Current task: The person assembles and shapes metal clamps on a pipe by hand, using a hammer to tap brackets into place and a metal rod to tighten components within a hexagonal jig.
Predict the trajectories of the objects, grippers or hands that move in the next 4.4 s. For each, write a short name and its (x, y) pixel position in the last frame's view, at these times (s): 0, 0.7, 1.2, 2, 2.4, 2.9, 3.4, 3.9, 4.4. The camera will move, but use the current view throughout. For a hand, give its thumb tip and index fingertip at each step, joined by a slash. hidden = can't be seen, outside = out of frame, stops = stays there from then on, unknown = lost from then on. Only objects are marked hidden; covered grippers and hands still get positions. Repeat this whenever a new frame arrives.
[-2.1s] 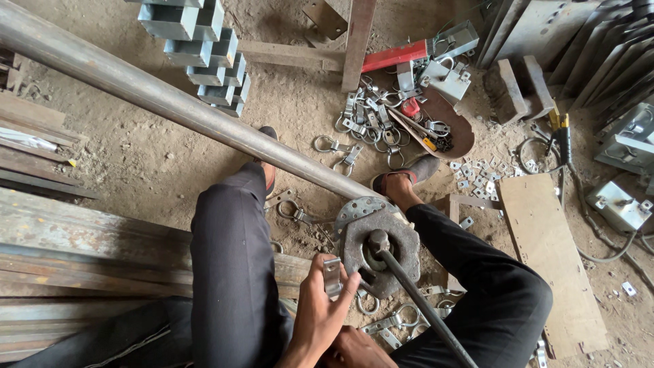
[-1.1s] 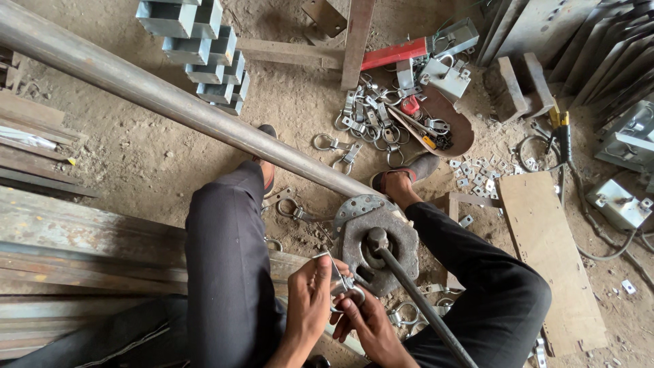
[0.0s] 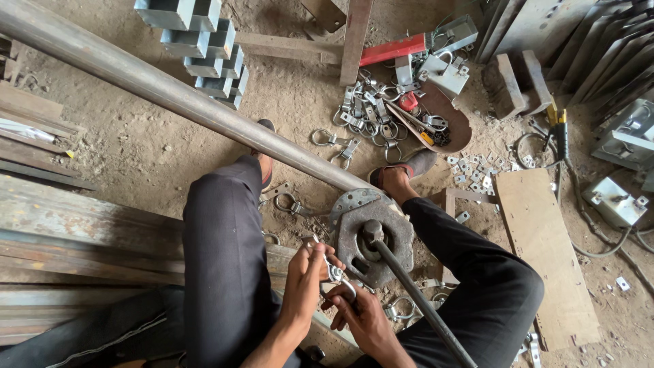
ball-peen hammer with metal handle: (414, 291) (414, 291) (414, 291) (406, 278) (406, 273) (421, 255) (396, 262) (388, 260) (386, 268)
metal ring clamp with bracket: (335, 274) (336, 274) (336, 264) (330, 257) (321, 250) (328, 235) stops
left hand: (317, 243)/(333, 253) (321, 245)/(336, 259) (342, 267)/(339, 253) (338, 261)/(324, 250) (316, 245)/(321, 246) (324, 226)/(323, 232) (325, 228)/(324, 231) (324, 228)/(325, 229) (328, 234)/(323, 226)
right hand: (332, 299)/(328, 300) (334, 297)/(330, 300) (339, 297)/(339, 294) (388, 281)/(403, 261) (400, 277)/(413, 267) (415, 267)/(421, 264) (391, 275)/(405, 260) (384, 275)/(398, 275) (380, 278)/(393, 269)

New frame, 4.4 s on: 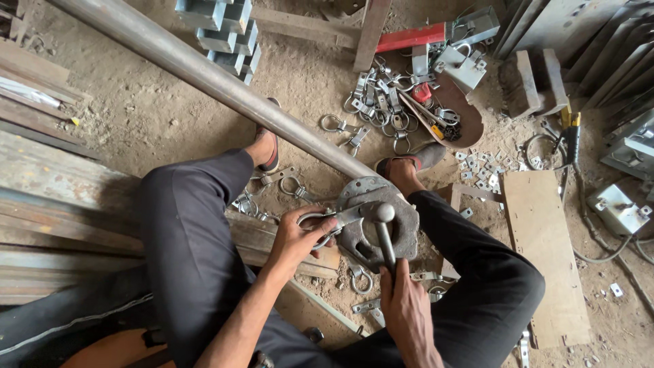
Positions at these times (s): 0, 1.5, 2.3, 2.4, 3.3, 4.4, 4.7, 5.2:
right hand: (383, 272)/(396, 264) (389, 280)/(394, 243) stops

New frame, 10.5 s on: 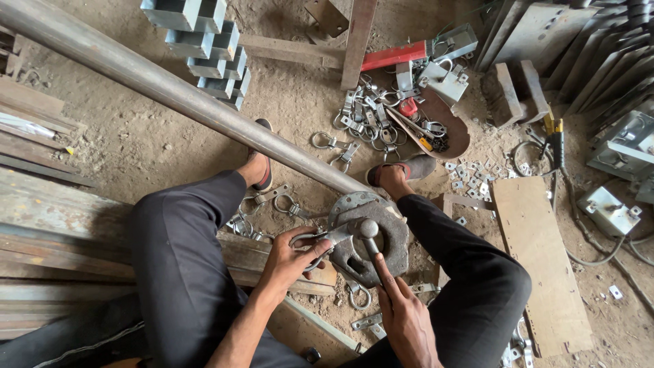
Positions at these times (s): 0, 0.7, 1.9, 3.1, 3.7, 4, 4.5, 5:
ball-peen hammer with metal handle: (382, 267) (383, 267) (423, 249) (382, 256) stops
left hand: (328, 247)/(322, 233) (329, 246)/(323, 235) (324, 231)/(324, 228) stops
right hand: (378, 291)/(382, 254) (380, 292)/(382, 254) (410, 264)/(426, 233) (378, 276)/(380, 240) stops

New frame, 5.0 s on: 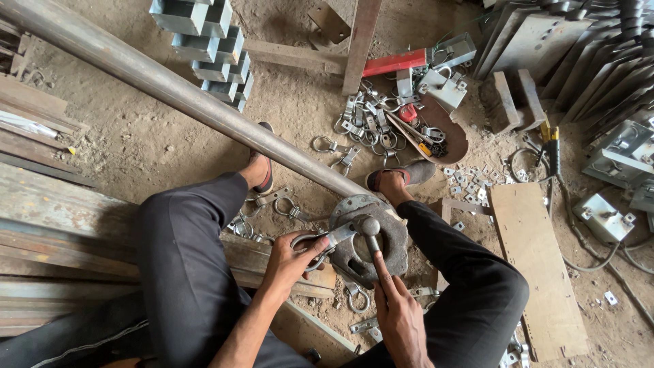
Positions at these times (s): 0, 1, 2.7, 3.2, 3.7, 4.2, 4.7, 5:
metal ring clamp with bracket: (327, 241) (326, 240) (317, 244) (302, 244) (327, 249) stops
left hand: (327, 240)/(324, 242) (326, 241)/(325, 242) (320, 245)/(310, 229) (308, 257)/(301, 253) (328, 250)/(324, 246) stops
right hand: (375, 286)/(379, 251) (376, 286)/(380, 251) (380, 291)/(375, 255) (380, 300)/(372, 264) (374, 295)/(377, 259) stops

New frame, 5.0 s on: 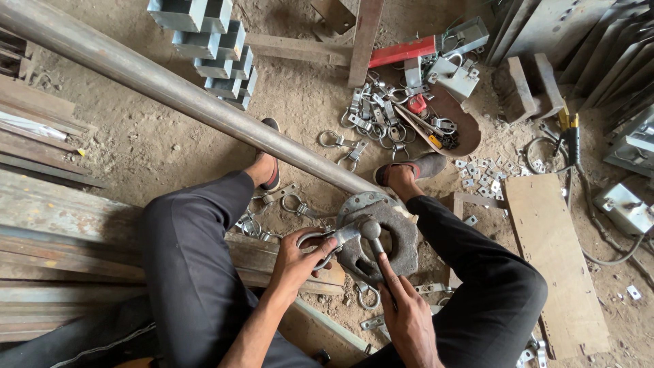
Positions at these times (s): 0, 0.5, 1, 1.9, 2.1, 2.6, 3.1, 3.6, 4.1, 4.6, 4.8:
ball-peen hammer with metal handle: (385, 267) (385, 268) (385, 268) (373, 290) (362, 277) (362, 278) (380, 259) (379, 281) (393, 277) (391, 279) (396, 275)
metal ring clamp with bracket: (333, 240) (333, 241) (333, 241) (322, 248) (322, 248) (322, 248) (322, 248) (322, 248) (317, 252) (307, 242) (314, 243)
left hand: (334, 242)/(329, 239) (335, 242)/(329, 241) (335, 243)/(330, 240) (339, 62)/(329, 41) (329, 75)/(320, 58) (332, 69)/(322, 52) (299, 41)/(266, 4) (288, 233)/(293, 232) (313, 248)/(313, 249) (304, 238)/(307, 248) (310, 240)/(312, 249)
right hand: (381, 288)/(384, 252) (381, 288)/(384, 254) (381, 288)/(385, 254) (384, 176)/(385, 174) (383, 175)/(386, 176) (384, 178)/(385, 179) (383, 278)/(381, 250) (377, 301)/(375, 265) (387, 301)/(389, 259) (388, 300)/(390, 258) (390, 297)/(396, 256)

